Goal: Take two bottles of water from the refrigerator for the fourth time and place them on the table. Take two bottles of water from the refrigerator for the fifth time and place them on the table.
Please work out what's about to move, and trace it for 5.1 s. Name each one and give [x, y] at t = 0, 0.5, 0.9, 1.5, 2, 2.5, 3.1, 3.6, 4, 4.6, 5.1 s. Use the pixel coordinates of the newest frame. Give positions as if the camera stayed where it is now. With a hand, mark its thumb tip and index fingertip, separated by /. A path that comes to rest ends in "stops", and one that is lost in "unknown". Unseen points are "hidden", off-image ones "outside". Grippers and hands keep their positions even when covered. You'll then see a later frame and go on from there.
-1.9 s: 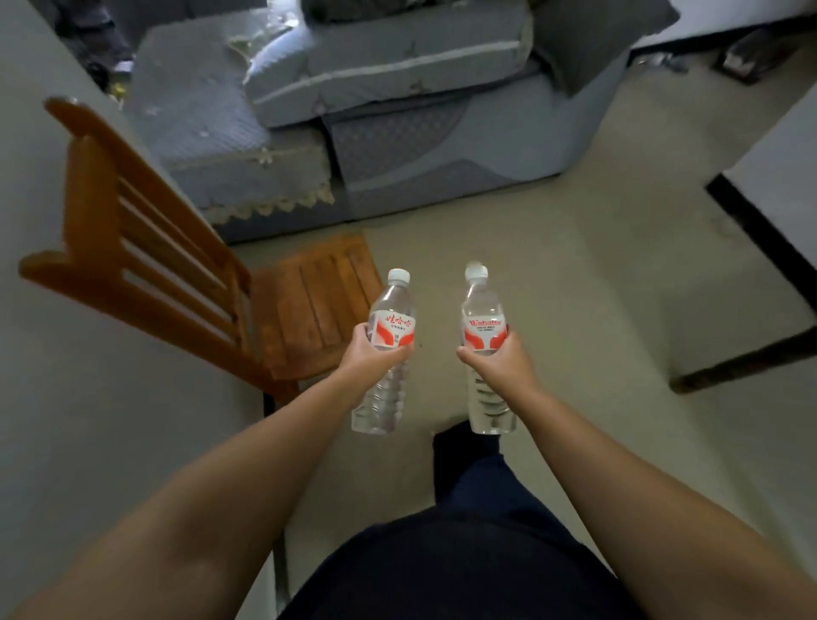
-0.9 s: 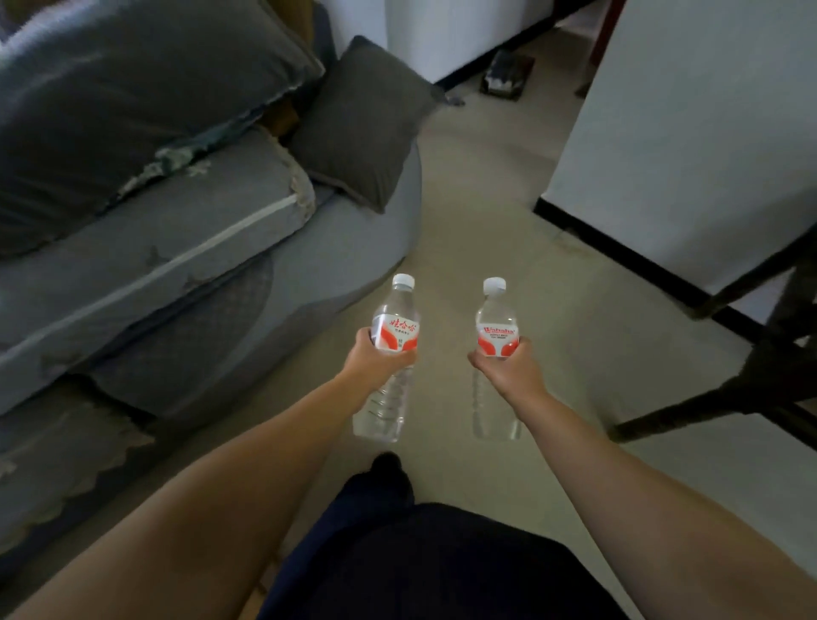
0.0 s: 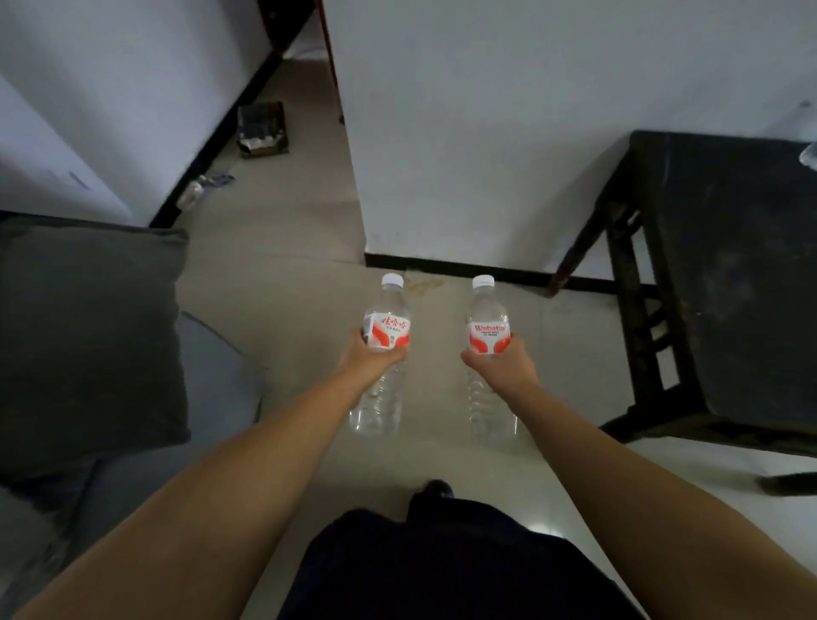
clear water bottle with red and white label: [383, 354] [459, 254] [535, 177] [766, 184] outside outside outside outside outside hidden hidden
clear water bottle with red and white label: [490, 355] [547, 282] [600, 217] outside outside outside outside outside outside hidden hidden
left hand: [414, 348]/[387, 337] [484, 252]/[466, 240] [557, 178]/[544, 171] [793, 188]/[779, 176] outside outside outside outside [735, 156]/[725, 166] [519, 119]/[519, 122] [399, 164]/[402, 173]
right hand: [463, 353]/[493, 344] [525, 273]/[550, 279] [584, 208]/[610, 218] outside outside outside outside outside [781, 196]/[778, 207] [585, 129]/[582, 142] [458, 140]/[457, 148]

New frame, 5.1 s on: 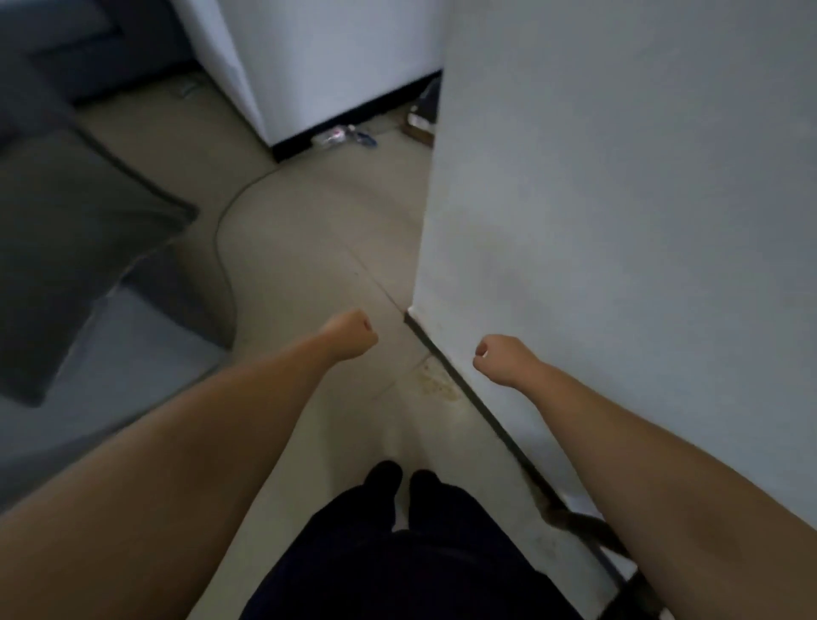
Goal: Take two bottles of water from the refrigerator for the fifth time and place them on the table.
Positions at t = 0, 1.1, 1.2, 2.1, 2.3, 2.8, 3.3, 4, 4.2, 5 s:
left hand: [369, 337]/[370, 347] outside outside outside outside unknown
right hand: [478, 358]/[480, 357] outside outside outside outside unknown

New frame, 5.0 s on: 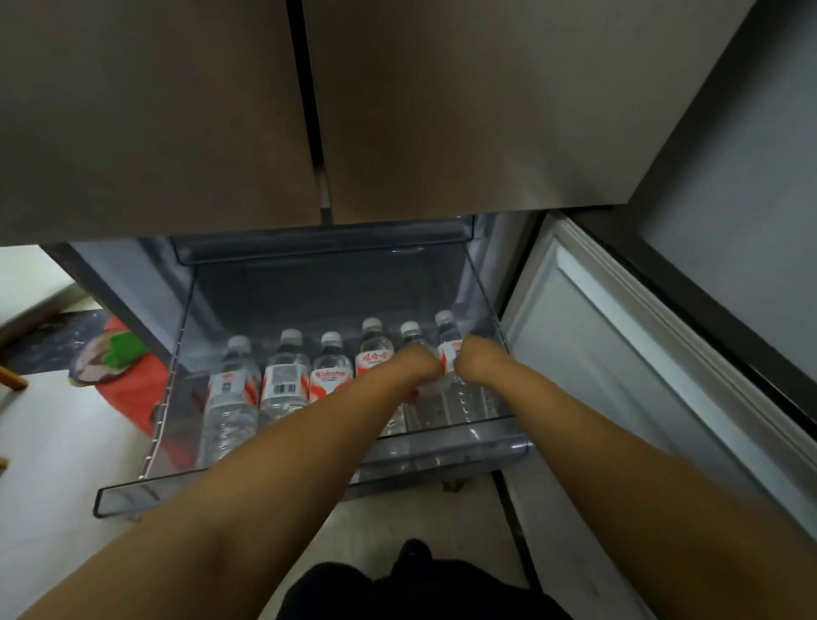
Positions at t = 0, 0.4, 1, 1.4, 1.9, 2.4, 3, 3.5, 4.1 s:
clear water bottle with red and white label: [420, 376] [421, 383] [413, 362] [375, 353] [377, 345] [382, 351] [521, 482] outside hidden
clear water bottle with red and white label: [458, 368] [463, 374] [466, 378] [454, 375] [444, 341] [470, 349] [642, 611] outside hidden
left hand: [435, 369]/[420, 350] [445, 385]/[406, 338] [431, 348]/[380, 298] [367, 316]/[376, 335] [376, 295]/[401, 322] [385, 304]/[412, 336] [543, 488]/[552, 494] outside unknown
right hand: [451, 353]/[456, 344] [452, 359]/[454, 360] [419, 344]/[441, 364] [429, 366]/[455, 344] [433, 306]/[423, 318] [444, 299]/[433, 313] [600, 579]/[639, 578] outside unknown

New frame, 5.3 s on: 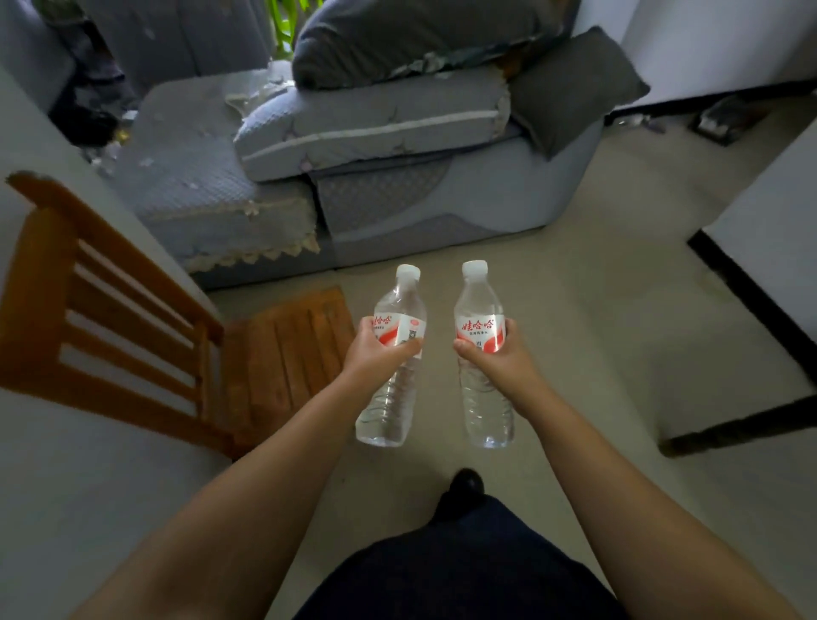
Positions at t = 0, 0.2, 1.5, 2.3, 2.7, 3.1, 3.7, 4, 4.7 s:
clear water bottle with red and white label: [393, 357] [454, 295] [671, 142] outside outside outside outside outside outside
clear water bottle with red and white label: [483, 355] [540, 297] [724, 171] outside outside outside outside outside outside
left hand: [422, 336]/[391, 319] [481, 275]/[449, 264] [701, 138]/[684, 143] outside outside outside outside outside outside
right hand: [455, 342]/[482, 322] [513, 281]/[536, 272] [715, 152]/[733, 171] outside outside outside outside outside outside

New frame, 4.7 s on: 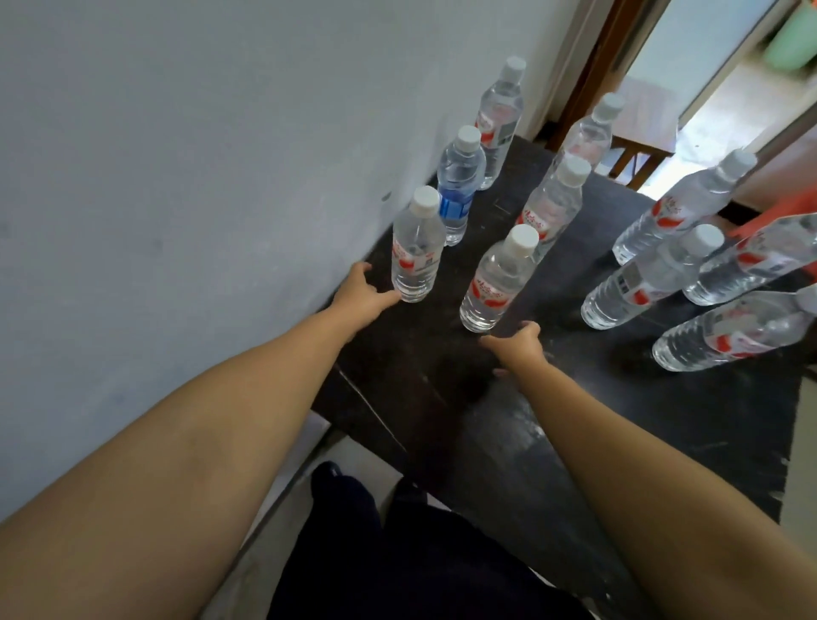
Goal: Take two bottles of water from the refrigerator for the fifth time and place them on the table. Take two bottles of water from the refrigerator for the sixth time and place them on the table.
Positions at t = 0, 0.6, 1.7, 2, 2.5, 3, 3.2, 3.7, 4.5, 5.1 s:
left hand: [404, 291]/[370, 266] [271, 428]/[262, 446] outside outside outside outside outside outside outside outside
right hand: [478, 338]/[516, 325] [357, 417]/[360, 417] outside outside outside outside outside outside outside outside

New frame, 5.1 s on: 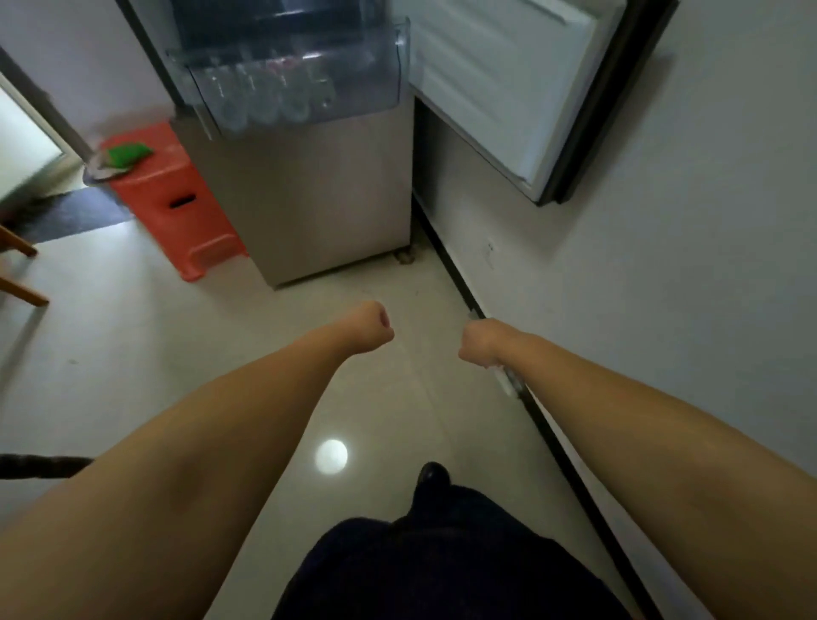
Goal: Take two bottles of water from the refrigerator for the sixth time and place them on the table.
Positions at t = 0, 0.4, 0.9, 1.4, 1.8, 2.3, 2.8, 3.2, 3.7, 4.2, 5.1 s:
clear water bottle with red and white label: [260, 93] [260, 93] [260, 93] [260, 93] [260, 93] [300, 85] [296, 54] [307, 5] outside [381, 105] [488, 321]
clear water bottle with red and white label: [292, 88] [292, 88] [292, 88] [292, 88] [319, 83] [330, 85] [331, 52] [345, 6] outside [418, 127] [481, 431]
left hand: [391, 330]/[386, 328] [357, 231]/[352, 237] [297, 46]/[299, 55] [284, 28]/[281, 47] [289, 55]/[287, 66] [315, 74]/[273, 61] [303, 31]/[302, 44] outside outside [392, 105]/[400, 107] [488, 334]/[512, 310]
right hand: [468, 350]/[477, 360] [404, 238]/[411, 242] [324, 62]/[327, 69] [313, 34]/[318, 45] [309, 57]/[316, 67] [301, 67]/[320, 79] [309, 20]/[321, 42] outside/[325, 0] outside [400, 107]/[439, 114] [480, 385]/[523, 434]

